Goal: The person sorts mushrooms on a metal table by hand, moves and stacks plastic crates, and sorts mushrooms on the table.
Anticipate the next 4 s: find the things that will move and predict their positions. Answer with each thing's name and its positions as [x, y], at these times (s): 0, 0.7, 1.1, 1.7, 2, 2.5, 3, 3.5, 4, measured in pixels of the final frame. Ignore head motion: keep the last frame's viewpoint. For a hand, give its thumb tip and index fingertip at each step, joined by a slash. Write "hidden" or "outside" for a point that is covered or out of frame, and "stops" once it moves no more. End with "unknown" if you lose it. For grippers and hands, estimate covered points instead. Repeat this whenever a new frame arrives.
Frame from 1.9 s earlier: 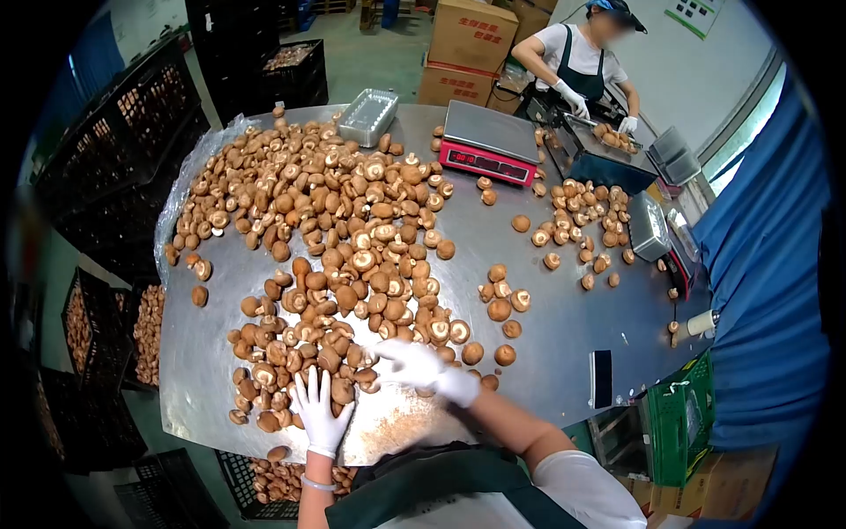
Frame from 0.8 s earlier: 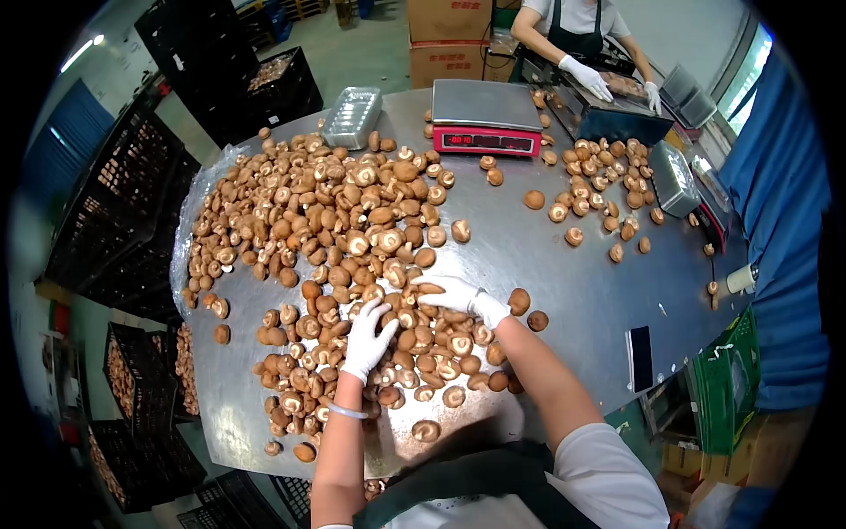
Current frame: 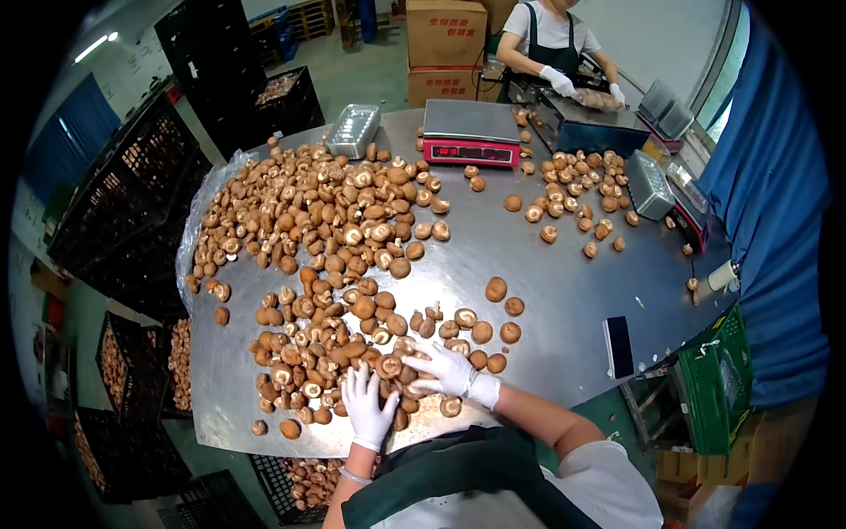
handful of brown mushrooms: hidden hidden [448, 376] [460, 380] [492, 319] hidden hidden hidden hidden
handful of brown mushrooms: hidden hidden hidden hidden hidden hidden hidden [392, 314] [460, 329]
mushroom with pale underside: hidden hidden hidden hidden hidden hidden hidden [355, 349] [358, 427]
left hand: [396, 394]/[377, 375] [404, 392]/[390, 377] [428, 361]/[418, 343] [450, 387]/[438, 369] [450, 401]/[442, 388] [396, 368]/[367, 365] [335, 419]/[310, 414] [355, 356]/[348, 348] [353, 437]/[347, 426]
right hand: [414, 385]/[403, 357] [505, 362]/[499, 362] [456, 388]/[440, 368] [467, 359]/[441, 359] [499, 291]/[481, 305] [435, 275]/[430, 272] [379, 295]/[372, 289] [384, 296]/[371, 309] [467, 297]/[448, 308]

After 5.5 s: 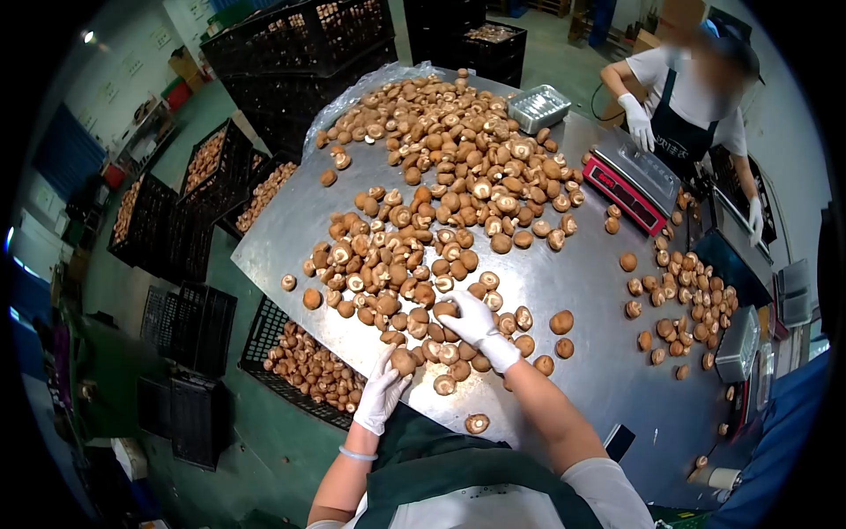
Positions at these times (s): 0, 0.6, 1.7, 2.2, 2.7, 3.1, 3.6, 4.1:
round brown mushroom: [403, 361] [442, 372] [436, 350] [436, 350] [343, 353] hidden hidden hidden
handful of brown mushrooms: hidden hidden hidden hidden hidden hidden [526, 339] [554, 335]
left hand: [396, 370]/[394, 345] [425, 379]/[423, 354] [420, 363]/[417, 341] [422, 347]/[431, 354] [346, 356]/[346, 342] [423, 361]/[421, 343] [494, 349]/[508, 333] [496, 350]/[498, 345]
right hand: [442, 316]/[443, 301] [445, 377]/[436, 361] [448, 359]/[451, 342] [458, 360]/[464, 331] [499, 349]/[504, 325] [551, 328]/[553, 315] [523, 350]/[525, 324] [564, 328]/[547, 312]

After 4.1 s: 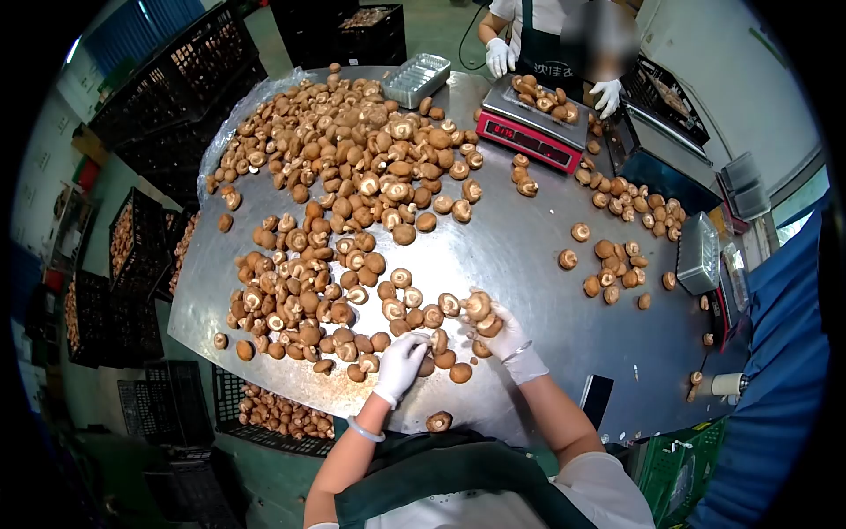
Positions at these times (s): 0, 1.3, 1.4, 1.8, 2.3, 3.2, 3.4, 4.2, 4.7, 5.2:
handful of brown mushrooms: [482, 315] [456, 325] [455, 334] [438, 345] [530, 270] hidden hidden hidden hidden hidden
round brown mushroom: hidden hidden hidden hidden hidden hidden hidden [351, 375] [322, 370] [345, 365]
left hand: [428, 348]/[428, 342] [452, 333]/[449, 308] [450, 339]/[446, 312] [417, 343]/[414, 342] [262, 395]/[262, 394] [377, 386]/[378, 370] [371, 373]/[382, 356] [352, 383]/[346, 362] [335, 385]/[310, 356] [358, 375]/[335, 346]
right hand: [490, 305]/[468, 292] [462, 341]/[460, 306] [457, 351]/[458, 311] [437, 366]/[441, 326] [547, 251]/[529, 247] [403, 348]/[396, 333] [383, 385]/[371, 361] [380, 318]/[369, 303] [380, 310]/[354, 318] [361, 352]/[348, 351]

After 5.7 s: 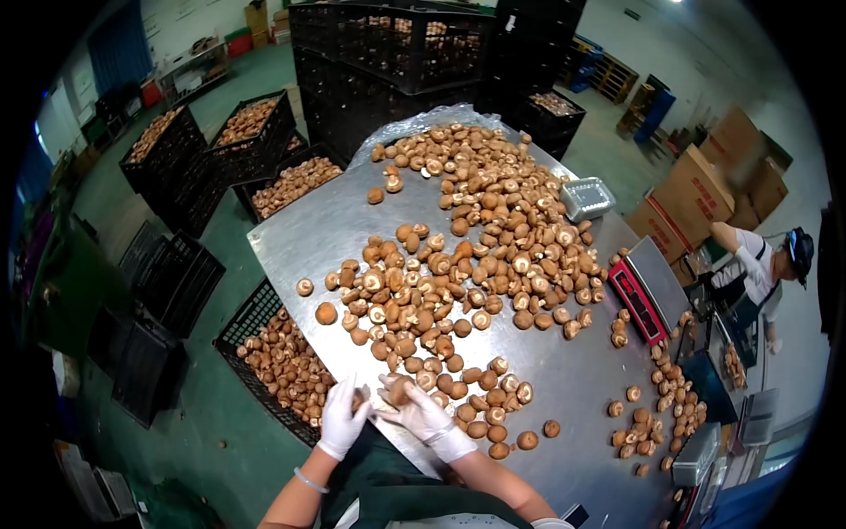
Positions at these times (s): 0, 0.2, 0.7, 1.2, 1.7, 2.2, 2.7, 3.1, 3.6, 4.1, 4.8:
handful of brown mushrooms: [399, 390] [508, 382] hidden hidden hidden hidden hidden hidden hidden hidden hidden
heap of brown mushrooms: [531, 271] [531, 271] [531, 271] [531, 254] [525, 251] [495, 316] [486, 352] [455, 365] stops
left hand: [365, 403]/[349, 371] [310, 387]/[294, 360] [372, 304]/[362, 276] [459, 216]/[444, 208] [500, 216]/[502, 223] [483, 255]/[482, 262] [468, 288]/[466, 279] [386, 330]/[378, 313] [383, 327]/[377, 310] [391, 336]/[382, 315] [428, 449]/[432, 425]
right hand: [411, 382]/[392, 378] [525, 379]/[513, 376] [638, 397]/[622, 382] [606, 278]/[608, 276] [572, 248]/[567, 244] [536, 287]/[534, 277] [585, 319]/[583, 310] [604, 313]/[605, 305] [523, 329]/[520, 316] [480, 395]/[479, 379] [544, 367]/[549, 350]

